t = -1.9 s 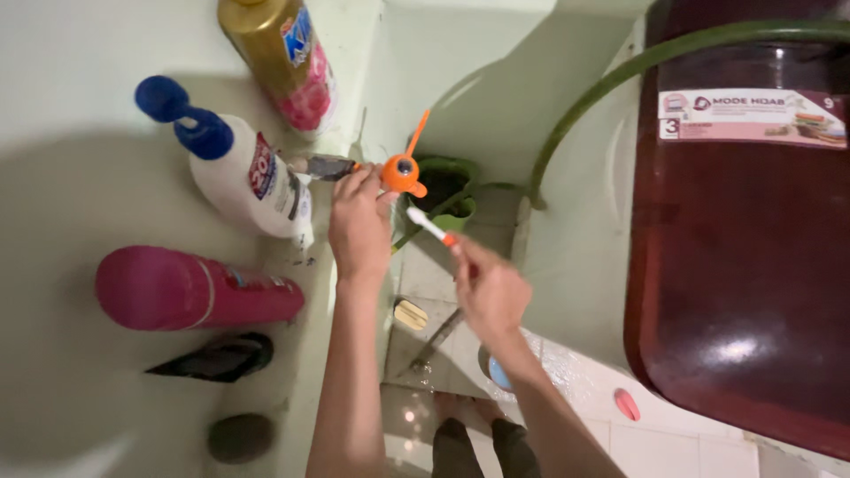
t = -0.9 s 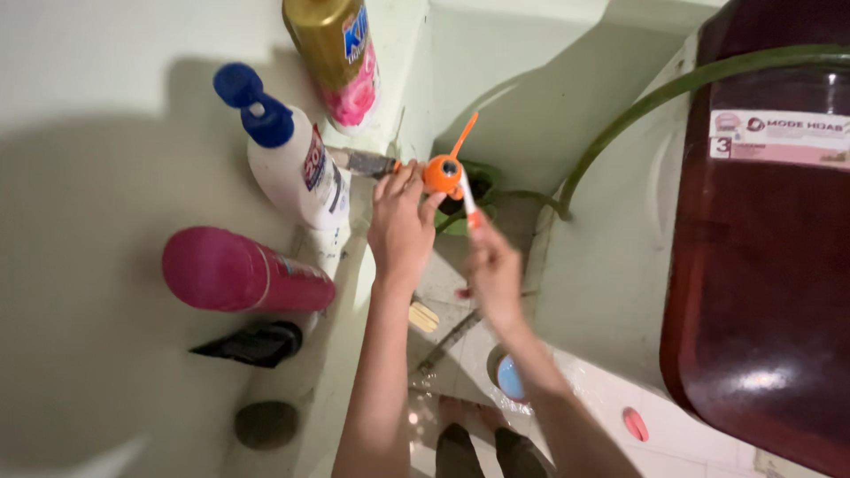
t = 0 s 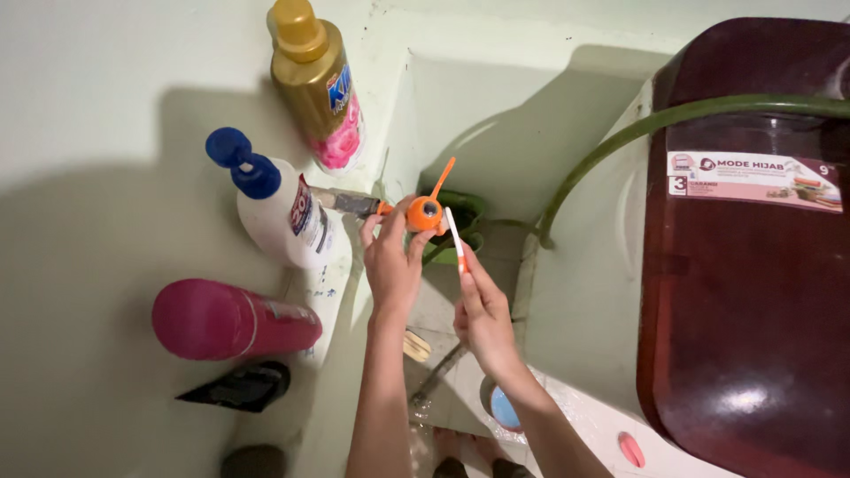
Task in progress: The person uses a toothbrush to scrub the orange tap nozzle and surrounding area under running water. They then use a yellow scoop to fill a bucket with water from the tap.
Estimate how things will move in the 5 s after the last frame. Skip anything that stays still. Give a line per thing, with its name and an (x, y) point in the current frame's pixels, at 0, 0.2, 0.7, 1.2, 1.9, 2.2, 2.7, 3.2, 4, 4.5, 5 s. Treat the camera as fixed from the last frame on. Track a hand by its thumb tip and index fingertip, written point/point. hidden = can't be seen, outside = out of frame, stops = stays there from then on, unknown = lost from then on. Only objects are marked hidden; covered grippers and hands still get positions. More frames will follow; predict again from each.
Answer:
white and orange toothbrush: (462, 260) (460, 241) (452, 227) (431, 224) (417, 234) (428, 253) (426, 249) (434, 247) (450, 250) (457, 230) (459, 253)
orange tap handle with lever: (432, 204) (431, 210) (432, 212) (430, 213) (433, 206) (430, 212) stops
left hand: (432, 229)/(414, 198) (431, 230)/(413, 194) (435, 237)/(413, 208) (418, 235)/(403, 205) (414, 239)/(418, 214) (411, 242)/(406, 212) (403, 247)/(409, 213) (411, 248)/(408, 213) (427, 241)/(406, 207) stops
right hand: (467, 274)/(464, 244) (465, 257)/(462, 226) (470, 266)/(460, 223) (470, 258)/(435, 209) (464, 281)/(423, 229) (474, 296)/(425, 248) (469, 290)/(437, 251) (471, 289)/(438, 249) (463, 275)/(456, 230) (468, 254)/(460, 216) (459, 264)/(458, 228)

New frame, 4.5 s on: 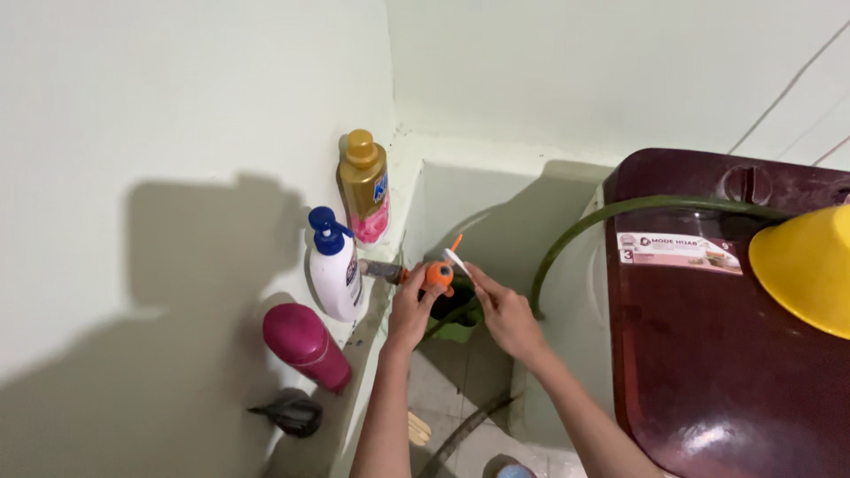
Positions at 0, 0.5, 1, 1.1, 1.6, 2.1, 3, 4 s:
white and orange toothbrush: (470, 276) (472, 293) (467, 308) (462, 299) (469, 322) (459, 315) (461, 300) (464, 308)
right hand: (479, 293)/(472, 266) (473, 301)/(470, 275) (465, 322)/(467, 298) (466, 325)/(468, 300) (467, 317)/(471, 290) (458, 333)/(462, 310) (463, 315)/(463, 293) (465, 317)/(464, 296)

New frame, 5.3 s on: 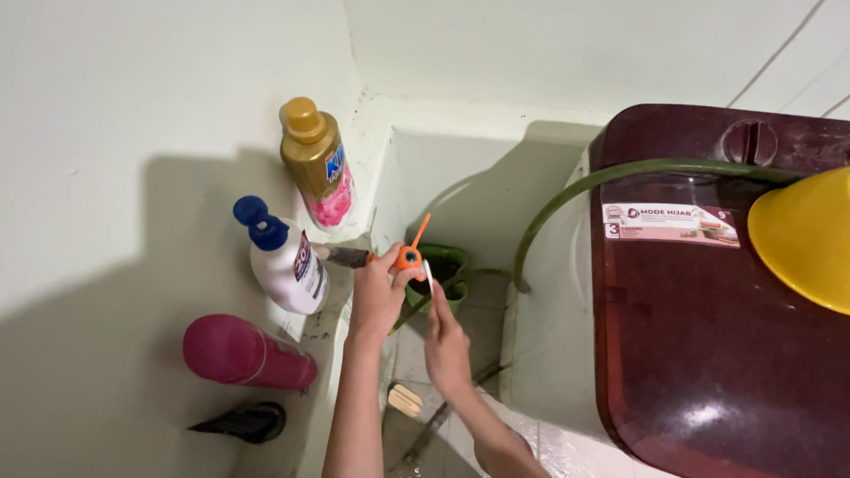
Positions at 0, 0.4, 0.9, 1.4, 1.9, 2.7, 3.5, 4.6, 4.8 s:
white and orange toothbrush: (433, 292) (430, 291) (479, 308) (448, 284) (441, 284) (464, 309) (444, 254) (380, 267) (386, 283)
left hand: (413, 269)/(405, 244) (418, 269)/(411, 255) (413, 278)/(427, 254) (410, 276)/(413, 243) (411, 274)/(413, 242) (427, 255)/(422, 251) (414, 270)/(393, 251) (400, 320)/(386, 302) (379, 309)/(357, 275)
right hand: (433, 315)/(437, 289) (432, 307)/(435, 277) (479, 314)/(484, 292) (459, 342)/(455, 285) (468, 338)/(449, 287) (470, 320)/(459, 302) (454, 253)/(439, 247) (384, 309)/(387, 266) (377, 310)/(391, 271)

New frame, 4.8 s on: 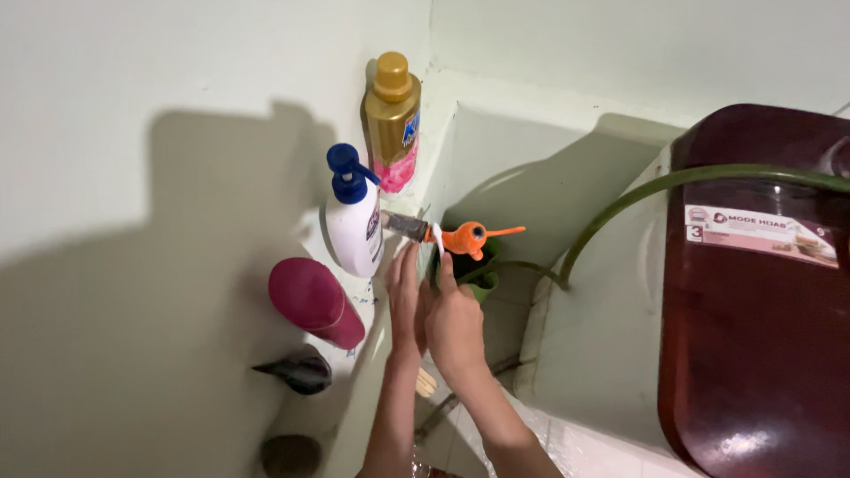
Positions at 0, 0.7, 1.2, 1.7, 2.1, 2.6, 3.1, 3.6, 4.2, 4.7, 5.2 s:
white and orange toothbrush: (442, 254) (440, 254) (436, 246) (441, 245) (453, 274) (452, 259) (449, 245) (503, 223) (456, 218) (451, 233) (447, 248)
left hand: (431, 280)/(413, 242) (408, 279)/(414, 230) (415, 273)/(417, 226) (411, 281)/(416, 229) (411, 279)/(416, 227) (413, 282)/(413, 229) (415, 278)/(415, 226) (437, 268)/(417, 247) (430, 245)/(436, 235) (426, 252)/(430, 242) (414, 260)/(420, 248)
right hand: (430, 280)/(449, 242) (439, 292)/(445, 249) (440, 296)/(444, 251) (441, 301)/(446, 256) (467, 318)/(458, 276) (462, 308)/(456, 256) (453, 300)/(456, 250) (515, 246)/(513, 233) (474, 209)/(473, 211) (448, 210)/(449, 213) (441, 294)/(451, 246)

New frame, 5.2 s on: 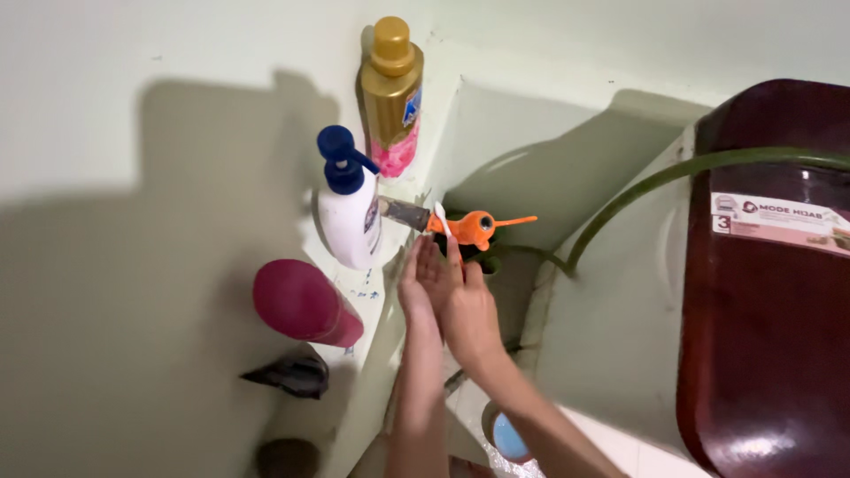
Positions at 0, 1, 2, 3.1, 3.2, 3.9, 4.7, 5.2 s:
white and orange toothbrush: (452, 242) (461, 260) (503, 258) (518, 221) (530, 231) (491, 261) (487, 254) (499, 240)
left hand: (415, 251)/(421, 238) (426, 239)/(441, 212) (442, 251)/(455, 221) (482, 232)/(483, 214) (485, 232)/(485, 214) (485, 214)/(484, 212) (481, 212)/(483, 193) (476, 216)/(476, 194)
right hand: (445, 291)/(456, 240) (469, 310)/(465, 258) (519, 312)/(501, 262) (519, 256)/(533, 222) (525, 260)/(543, 229) (484, 289)/(498, 256) (484, 269)/(489, 241) (496, 257)/(503, 231)

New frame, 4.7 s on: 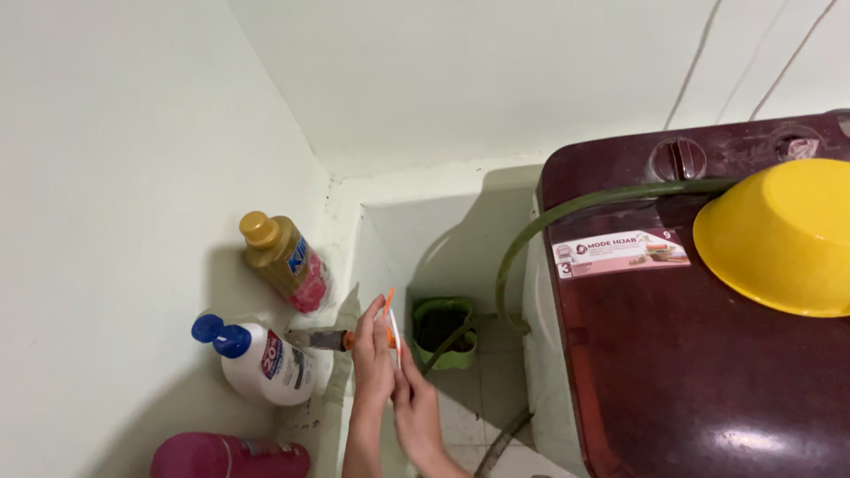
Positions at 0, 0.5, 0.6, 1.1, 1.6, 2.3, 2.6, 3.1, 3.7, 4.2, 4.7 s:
white and orange toothbrush: (400, 351) (399, 337) (402, 330) (384, 332) (398, 315) (423, 343) (408, 362) (414, 358) (405, 344) (413, 351) (416, 359)
orange tap handle with lever: (385, 313) (382, 316) (382, 318) (380, 330) (385, 329) stops
left hand: (377, 319)/(381, 300) (379, 322)/(378, 301) (379, 322)/(378, 302) (381, 343)/(372, 328) (386, 346)/(370, 327) (386, 346)/(368, 324) stops
right hand: (399, 365)/(401, 337) (398, 354)/(403, 327) (400, 352)/(405, 324) (417, 359)/(392, 330) (416, 334)/(395, 317) (436, 372)/(426, 340) (417, 389)/(414, 357) (419, 377)/(415, 345) (418, 366)/(409, 339) (420, 365)/(410, 338) (422, 384)/(421, 353)

